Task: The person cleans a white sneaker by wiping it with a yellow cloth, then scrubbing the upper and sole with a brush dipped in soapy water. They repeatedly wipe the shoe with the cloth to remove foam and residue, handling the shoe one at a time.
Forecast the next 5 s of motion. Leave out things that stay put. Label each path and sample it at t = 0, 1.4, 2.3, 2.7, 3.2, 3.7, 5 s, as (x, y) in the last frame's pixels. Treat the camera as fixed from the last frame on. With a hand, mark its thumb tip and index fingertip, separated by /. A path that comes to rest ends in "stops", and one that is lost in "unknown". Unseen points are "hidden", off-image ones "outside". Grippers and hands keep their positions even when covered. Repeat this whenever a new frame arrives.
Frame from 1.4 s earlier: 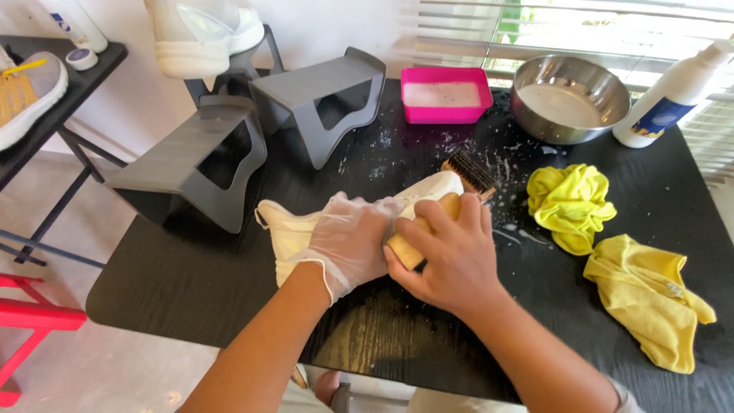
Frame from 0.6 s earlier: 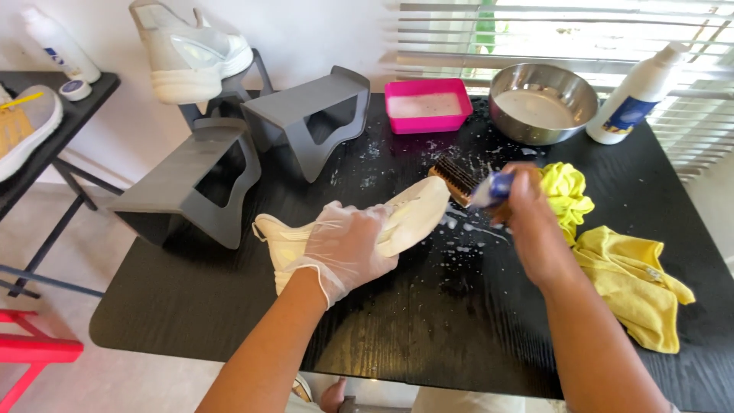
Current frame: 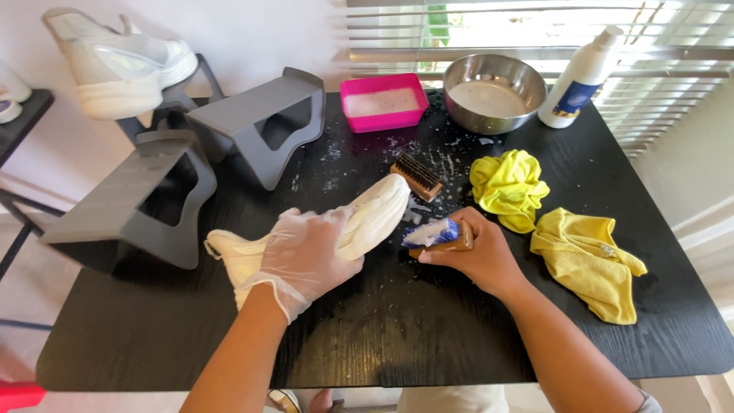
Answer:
white sneaker: (321, 239) (316, 237) (320, 254) (325, 259) (323, 250) stops
pale yellow cloth: (588, 260) (593, 237) (376, 237) (362, 242) (325, 285) (454, 255) (371, 226)
left hand: (364, 261)/(345, 215) (351, 259)/(341, 213) (360, 287)/(350, 246) (332, 291)/(323, 224) (329, 269)/(321, 221) (335, 289)/(322, 231) (334, 284)/(319, 225)
right hand: (421, 260)/(443, 238) (600, 244)/(610, 236) (398, 248)/(371, 232) (364, 259)/(350, 248) (349, 306)/(318, 290) (466, 226)/(451, 209) (388, 251)/(396, 197)

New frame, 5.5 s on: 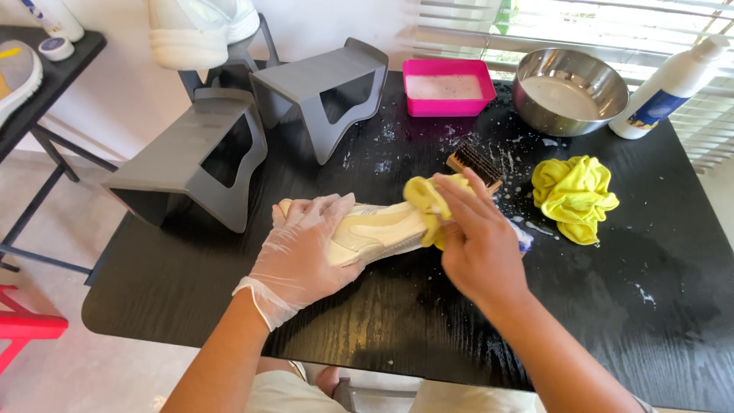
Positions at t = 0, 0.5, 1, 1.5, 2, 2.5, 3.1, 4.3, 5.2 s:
white sneaker: (367, 231) (368, 237) (363, 245) (368, 242) (362, 244) (357, 242) (347, 246) (374, 279) (364, 248)
wooden brush with blue and white bristles: (520, 239) (520, 239) (520, 239) (521, 201) (527, 193) stops
pale yellow cloth: (436, 204) (448, 280) (588, 279) (659, 277) (659, 277) (659, 277) (659, 277) (492, 249) (549, 276)
bright lime-yellow cloth: (573, 196) (573, 196) (573, 196) (573, 196) (579, 188) (661, 179) (674, 173) stops
left hand: (360, 268)/(352, 201) (357, 277)/(343, 210) (349, 289)/(337, 216) (348, 285)/(338, 217) (346, 281)/(338, 217) (339, 284)/(335, 217) (338, 285)/(355, 236) (345, 316)/(364, 258) (354, 301)/(356, 221)
right hand: (447, 214)/(433, 187) (482, 261)/(466, 244) (593, 275)/(599, 253) (514, 226)/(540, 221) (584, 204)/(598, 176) (686, 191)/(713, 164) (678, 196)/(696, 162) (493, 266)/(480, 210) (542, 239)/(536, 208)

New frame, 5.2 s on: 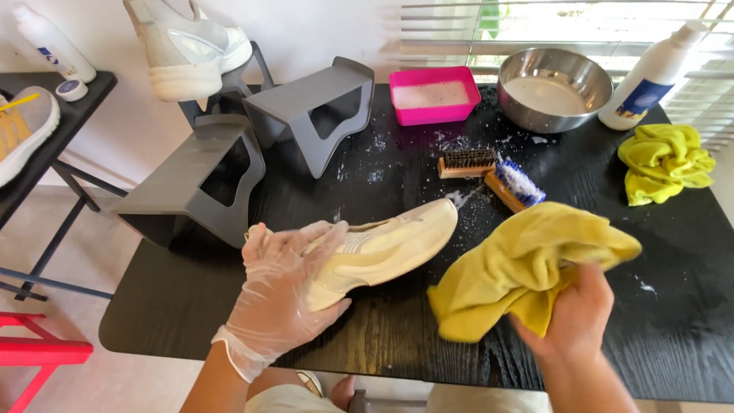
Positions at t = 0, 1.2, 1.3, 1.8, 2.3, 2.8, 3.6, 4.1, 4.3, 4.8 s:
white sneaker: (356, 252) (348, 260) (352, 259) (358, 252) (336, 242) (328, 249) (353, 256) (352, 256) (338, 257) (359, 263)
pale yellow cloth: (528, 266) (403, 282) (396, 299) (457, 201) (390, 249) (363, 258) (449, 192) (433, 234) (391, 267) (520, 195)
left hand: (350, 304)/(344, 227) (345, 303)/(334, 229) (345, 302)/(334, 229) (344, 301)/(336, 227) (343, 283)/(327, 223) (336, 291)/(314, 215) (346, 295)/(321, 231) (345, 300)/(322, 228) (352, 296)/(320, 229) (346, 308)/(318, 245)
right hand: (525, 232)/(518, 202) (365, 335)/(364, 317) (395, 315)/(394, 301) (451, 181)/(445, 165) (335, 282)/(320, 270) (346, 272)/(340, 234) (439, 200)/(438, 191) (412, 251)/(397, 214) (386, 306)/(351, 245) (554, 169)/(551, 163)

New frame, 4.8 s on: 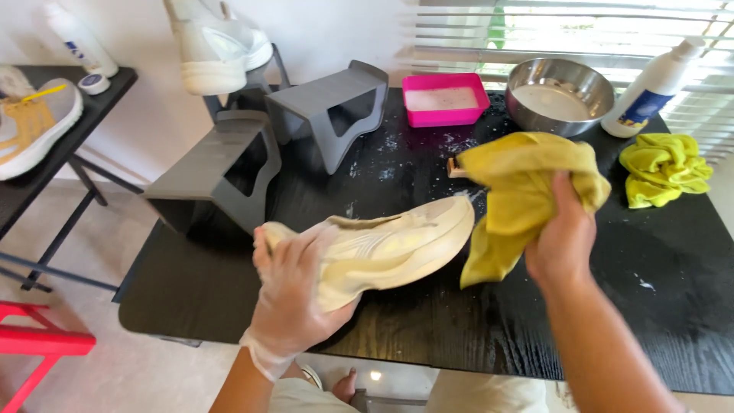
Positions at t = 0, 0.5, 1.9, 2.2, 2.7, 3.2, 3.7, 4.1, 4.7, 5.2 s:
white sneaker: (373, 252) (362, 255) (394, 231) (419, 208) (483, 186) (447, 209) (431, 203) (418, 221) (411, 221) (423, 226)
pale yellow cloth: (525, 195) (454, 220) (653, 258) stops
left hand: (358, 295)/(335, 233) (350, 297)/(324, 241) (378, 250)/(335, 228) (386, 195)/(361, 182) (452, 229)/(408, 181) (381, 219)/(412, 162) (340, 179)/(366, 155) (340, 168)/(361, 169) (334, 163)/(363, 163) (338, 168)/(363, 181)
right hand: (559, 169)/(556, 164) (444, 220)/(435, 186) (543, 286)/(535, 172) (449, 287)/(505, 169) (581, 178)/(536, 146) (563, 178)/(508, 160) (513, 206)/(503, 167) (465, 290)/(504, 190) (450, 301)/(506, 218) (494, 278)/(487, 177)

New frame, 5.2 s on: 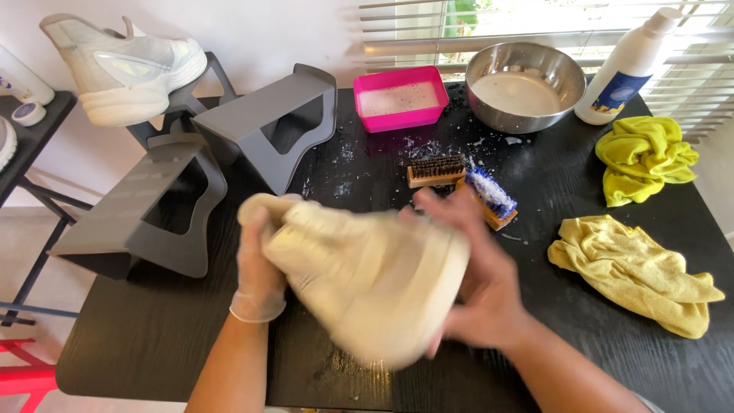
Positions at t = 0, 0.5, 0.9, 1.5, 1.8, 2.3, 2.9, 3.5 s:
white sneaker: (358, 273) (303, 250) (298, 244) (416, 219) (411, 219) (381, 228) (310, 236) (317, 243)
left hand: (259, 210)/(298, 215) (202, 221)/(213, 184) (198, 214)/(223, 189) (273, 261)/(293, 206) (329, 257)/(356, 229) (290, 246)/(299, 193) (254, 270)/(231, 243) (278, 270)/(251, 239)
right hand: (430, 346)/(425, 212) (396, 308)/(373, 288) (394, 297)/(374, 276) (508, 244)/(500, 175) (541, 189)/(456, 166) (471, 215)/(445, 191) (481, 226)/(522, 183) (499, 197)/(510, 185)

